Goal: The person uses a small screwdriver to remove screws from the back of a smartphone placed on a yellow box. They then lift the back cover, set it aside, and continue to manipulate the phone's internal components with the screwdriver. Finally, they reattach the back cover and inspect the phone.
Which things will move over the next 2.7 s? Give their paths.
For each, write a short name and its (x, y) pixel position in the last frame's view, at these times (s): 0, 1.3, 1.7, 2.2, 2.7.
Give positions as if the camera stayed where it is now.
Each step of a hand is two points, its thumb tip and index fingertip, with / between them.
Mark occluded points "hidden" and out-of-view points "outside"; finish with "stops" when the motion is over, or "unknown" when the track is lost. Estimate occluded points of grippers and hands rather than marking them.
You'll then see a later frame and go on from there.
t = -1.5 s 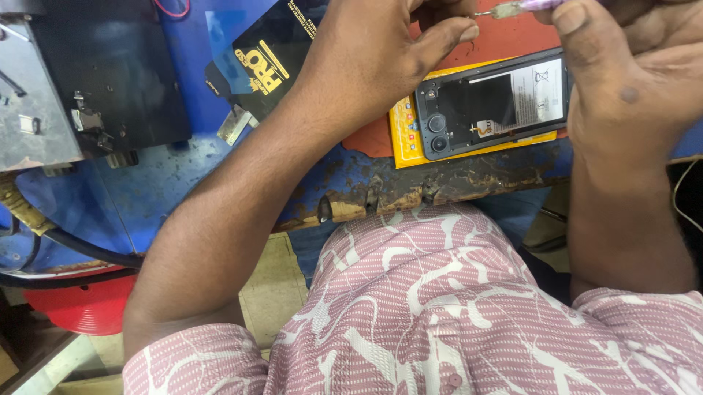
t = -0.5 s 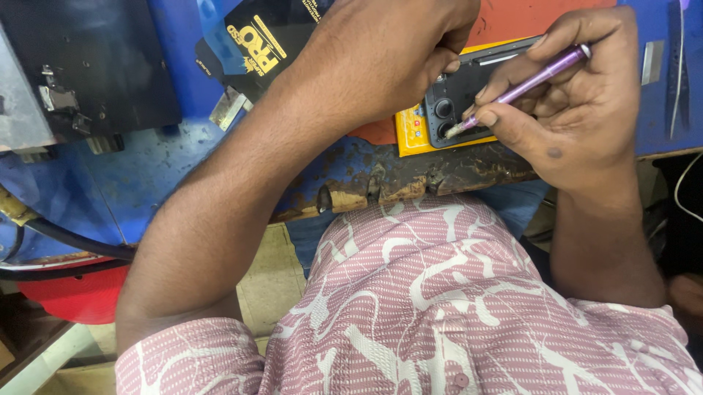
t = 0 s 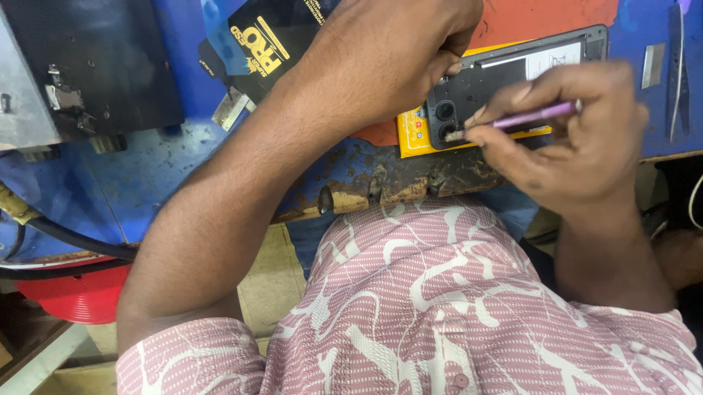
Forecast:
purple precision screwdriver: (518, 120) hidden (452, 145) (449, 147) (609, 65)
dark smartphone with exposed battery: (512, 84) (511, 90) (508, 91) (508, 93) (510, 99)
left hand: (452, 63)/(439, 50) (451, 62)/(442, 51) (449, 65)/(442, 53) (448, 68)/(441, 55) (469, 64)/(456, 44)
right hand: (476, 124)/(542, 90) (453, 175)/(469, 154) (443, 166)/(466, 142) (441, 164)/(465, 142) (539, 80)/(556, 69)

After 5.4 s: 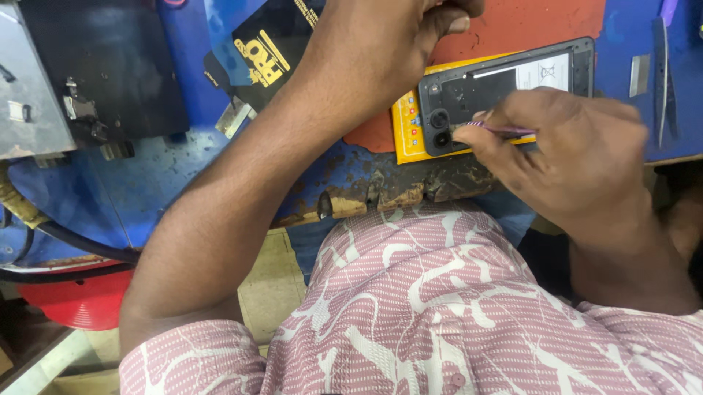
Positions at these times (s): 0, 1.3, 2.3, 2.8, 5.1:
purple precision screwdriver: (507, 129) (613, 58) (503, 130) (472, 128) hidden
right hand: (461, 131)/(507, 112) (559, 59)/(559, 52) (464, 127)/(495, 121) (438, 139)/(474, 114) outside/(541, 10)

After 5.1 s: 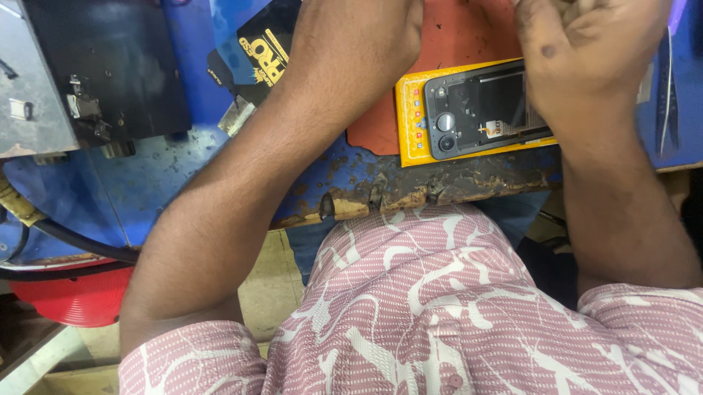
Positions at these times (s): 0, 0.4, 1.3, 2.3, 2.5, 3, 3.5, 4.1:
purple precision screwdriver: hidden (540, 1) (551, 6) (618, 21) (693, 30) (686, 51) (670, 60) (696, 42)
left hand: outside/(404, 12) (476, 45)/(454, 11) (482, 29)/(458, 17) (476, 33)/(468, 23) (471, 41)/(468, 27) (480, 103)/(483, 90) (480, 106)/(483, 91) (476, 98)/(480, 83)
right hand: (537, 6)/(543, 17) (571, 6)/(577, 9) (572, 15)/(577, 9) (586, 53)/(593, 35) (656, 56)/(644, 44) (664, 61)/(667, 56) (651, 62)/(663, 57) (660, 64)/(674, 53)

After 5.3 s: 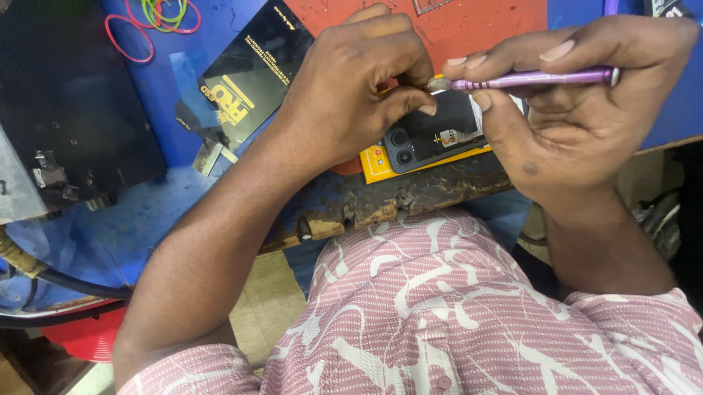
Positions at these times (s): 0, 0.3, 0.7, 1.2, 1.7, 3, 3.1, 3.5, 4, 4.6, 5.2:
purple precision screwdriver: (527, 79) (531, 81) (545, 77) (650, 66) (646, 85) (626, 99) (611, 104) (572, 106) (546, 100) (537, 97) (536, 89)
dark smartphone with exposed battery: (456, 121) (455, 122) (455, 119) (484, 106) (477, 114) (408, 106) (418, 110) (457, 123) (455, 122) (456, 124) (448, 126)
left hand: (428, 109)/(406, 87) (424, 107)/(406, 84) (427, 106)/(406, 84) (453, 151)/(459, 136) (447, 166)/(455, 149) (452, 164)/(451, 147) (434, 162)/(446, 146) (427, 143)/(441, 121) (433, 146)/(441, 118) (429, 135)/(435, 123) (434, 135)/(431, 125)
right hand: (488, 79)/(564, 59) (490, 83)/(574, 54) (509, 81)/(574, 55) (636, 77)/(627, 64) (618, 83)/(620, 74) (578, 101)/(594, 94) (570, 103)/(612, 84) (544, 102)/(606, 84) (516, 111)/(571, 87) (497, 110)/(536, 86) (499, 104)/(545, 77)

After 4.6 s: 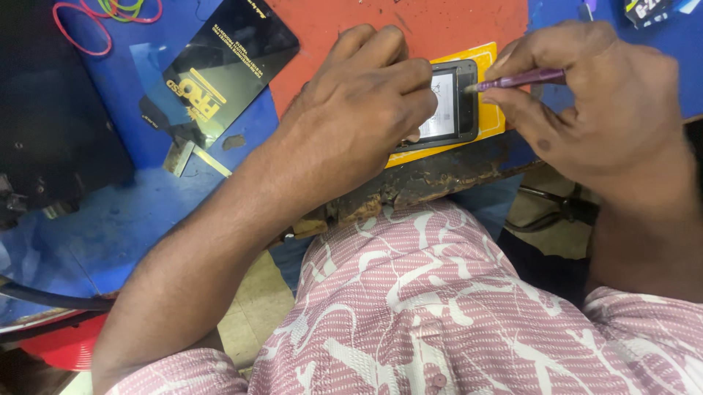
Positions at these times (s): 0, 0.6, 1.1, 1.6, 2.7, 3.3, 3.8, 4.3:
purple precision screwdriver: (521, 79) (519, 70) (516, 80) (510, 84) (536, 89) (539, 87) (532, 97) (566, 111)
dark smartphone with exposed battery: (439, 110) (431, 112) (430, 114) (431, 114) (428, 118) (430, 124) (430, 124) (429, 114)
left hand: (412, 122)/(418, 110) (417, 122)/(413, 111) (410, 107)/(411, 103) (420, 114)/(412, 100) (427, 123)/(407, 96) (424, 116)/(415, 100) (424, 119)/(418, 100) (414, 112)/(410, 101)
right hand: (480, 93)/(519, 67) (482, 88)/(528, 57) (480, 81)/(527, 53) (483, 81)/(522, 60) (498, 89)/(578, 60) (501, 88)/(578, 62) (498, 94)/(575, 70) (519, 106)/(573, 84)

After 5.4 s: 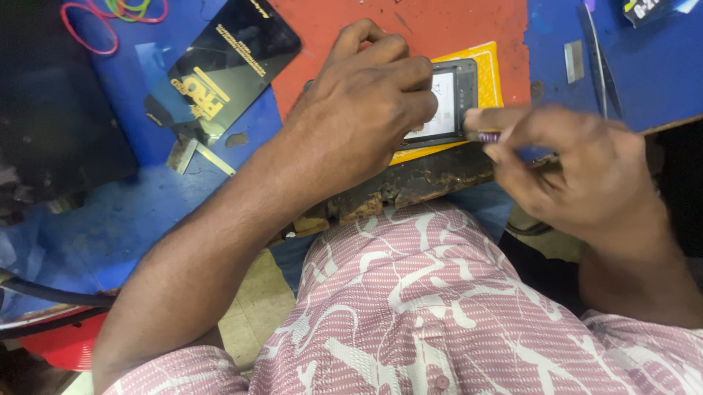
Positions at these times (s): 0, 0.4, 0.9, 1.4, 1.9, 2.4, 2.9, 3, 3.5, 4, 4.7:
purple precision screwdriver: (494, 137) (500, 132) (500, 133) (493, 135) (508, 130) (526, 123) (549, 115) (539, 118) (533, 123) (520, 128) hidden
dark smartphone with exposed battery: (442, 106) (442, 107) (445, 107) (444, 106) (444, 106) (443, 108) (447, 98) (447, 96) (449, 97) (451, 97) (421, 94)
left hand: (409, 118)/(417, 114) (409, 118)/(414, 112) (409, 116)/(412, 114) (411, 116)/(412, 114) (406, 115)/(413, 114) (406, 116)/(408, 115) (437, 132)/(425, 112) (439, 137)/(423, 111) (435, 132)/(420, 114) (426, 123)/(411, 110) (401, 120)/(411, 102)
right hand: (494, 146)/(528, 134) (483, 144)/(526, 118) (489, 145)/(525, 127) (492, 146)/(514, 130) (484, 145)/(511, 132) (479, 147)/(504, 127) (513, 110)/(588, 82) (507, 113)/(591, 87) (497, 118)/(578, 97) (484, 126)/(544, 109) (465, 126)/(518, 111)

